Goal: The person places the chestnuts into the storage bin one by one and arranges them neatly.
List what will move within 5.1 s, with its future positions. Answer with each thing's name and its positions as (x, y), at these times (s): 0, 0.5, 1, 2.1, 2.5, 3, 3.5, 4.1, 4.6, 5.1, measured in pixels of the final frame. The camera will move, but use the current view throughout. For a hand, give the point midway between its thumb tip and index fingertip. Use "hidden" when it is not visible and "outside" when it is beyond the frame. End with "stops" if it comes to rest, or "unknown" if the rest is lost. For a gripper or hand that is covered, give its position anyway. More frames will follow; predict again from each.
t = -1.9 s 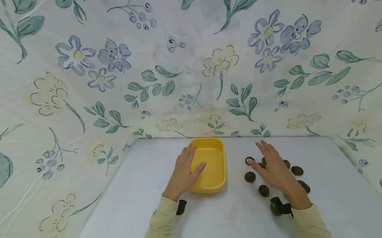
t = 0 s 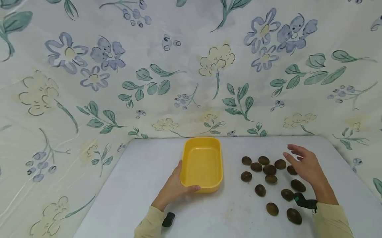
brown chestnut: (280, 164) (280, 164) (280, 164) (280, 163) (280, 164) (281, 163) (282, 158) (278, 157) (267, 155) (251, 150)
right hand: (274, 147) (273, 150) (271, 158) (271, 163) (270, 164) (270, 163) (271, 159) (266, 157) (256, 155) (242, 149)

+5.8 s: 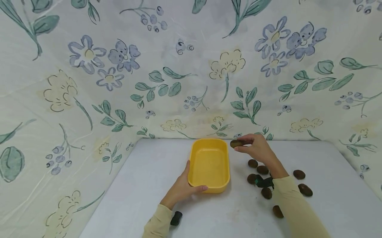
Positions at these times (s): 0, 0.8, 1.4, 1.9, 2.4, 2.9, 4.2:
brown chestnut: (236, 143) (215, 143) (208, 145) (205, 148) (203, 152) (202, 154) (202, 156)
right hand: (225, 143) (205, 143) (197, 144) (194, 148) (193, 152) stops

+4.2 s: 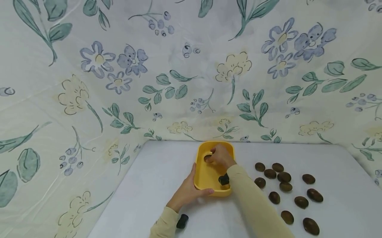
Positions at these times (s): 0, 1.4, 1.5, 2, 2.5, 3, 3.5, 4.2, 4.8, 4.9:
large dark brown chestnut: (315, 195) (315, 195) (315, 195) (315, 195) (315, 195) (314, 193) (314, 192) (313, 192) (313, 188) (312, 185)
right hand: (198, 156) (247, 143) (256, 145) (287, 159) (303, 178) (302, 188) (301, 190) (299, 191) (299, 187) (299, 184)

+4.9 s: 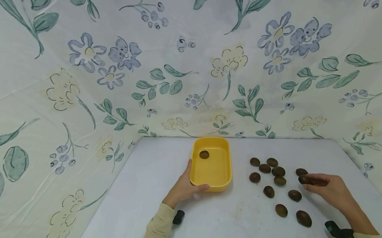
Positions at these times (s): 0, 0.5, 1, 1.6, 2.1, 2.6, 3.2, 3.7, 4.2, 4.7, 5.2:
large dark brown chestnut: (305, 180) (292, 169) (279, 162) (261, 154) (242, 150) (227, 145) (214, 147) (205, 150) (203, 152) (202, 156) (200, 160)
right hand: (292, 179) (278, 169) (265, 162) (248, 155) (229, 150) (215, 146) (202, 148) (194, 151) (193, 152) (191, 159) (191, 161)

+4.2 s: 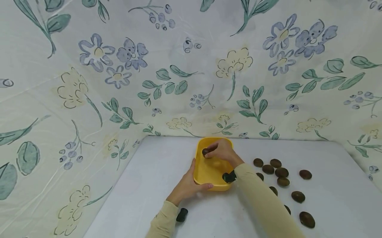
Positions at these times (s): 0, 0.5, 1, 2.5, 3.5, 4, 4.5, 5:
large dark brown chestnut: (207, 152) (205, 156) (204, 159) (206, 162) stops
right hand: (196, 152) (195, 158) (194, 160) (197, 146) (263, 145) (285, 157) (294, 168) (293, 171)

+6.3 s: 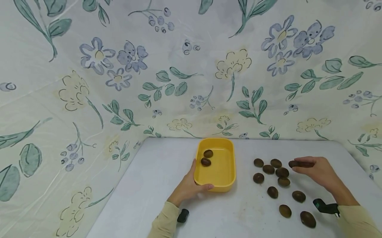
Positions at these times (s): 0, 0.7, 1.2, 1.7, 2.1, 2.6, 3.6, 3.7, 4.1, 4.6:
brown chestnut: (294, 164) (273, 156) (254, 152) (233, 146) (222, 148) (213, 153) (206, 159) (206, 160) (205, 165) (207, 167)
right hand: (281, 164) (260, 155) (241, 151) (222, 145) (211, 148) (202, 153) (193, 163) (194, 164) (196, 166) (197, 166)

